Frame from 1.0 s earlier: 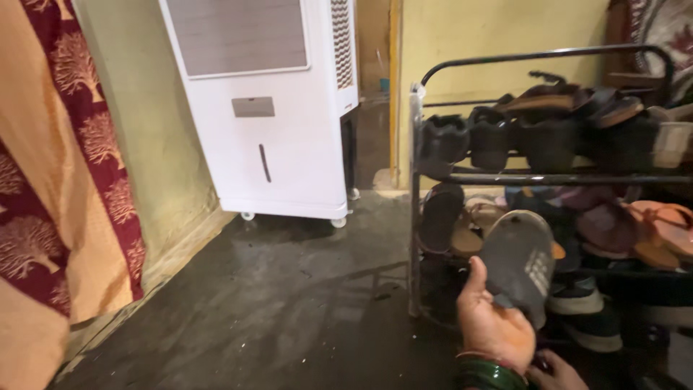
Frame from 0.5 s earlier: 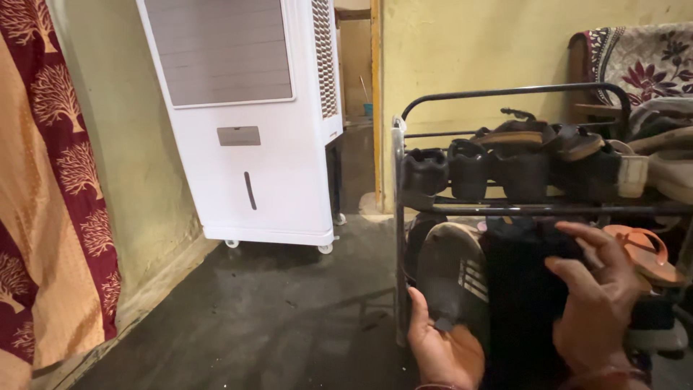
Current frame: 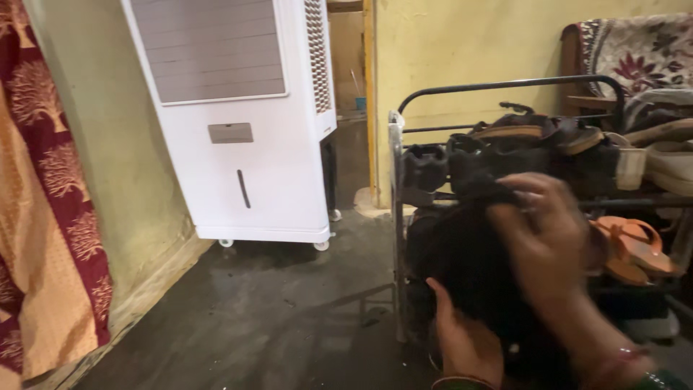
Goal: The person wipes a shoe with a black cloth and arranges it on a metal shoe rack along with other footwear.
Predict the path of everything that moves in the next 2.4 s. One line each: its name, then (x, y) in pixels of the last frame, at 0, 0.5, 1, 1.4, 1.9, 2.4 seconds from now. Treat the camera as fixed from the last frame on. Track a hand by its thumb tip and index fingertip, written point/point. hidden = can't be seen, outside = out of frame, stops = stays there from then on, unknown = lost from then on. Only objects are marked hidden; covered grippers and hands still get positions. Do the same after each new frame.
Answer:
dark gray shoe with white stripes: (449, 298) (461, 283) (469, 270) (466, 260) (459, 269) (471, 288)
black cloth: (482, 260) (437, 291) (483, 229) (449, 281) (462, 227) (477, 261)
left hand: (433, 282)/(464, 266) (439, 294)/(469, 268) (426, 284)/(474, 314) (411, 294)/(459, 265) (468, 258)/(502, 245) (491, 268)/(503, 267)
right hand: (494, 214)/(506, 188) (430, 326)/(444, 249) (471, 241)/(486, 201) (459, 297)/(461, 252) (476, 224)/(479, 196) (498, 265)/(484, 240)

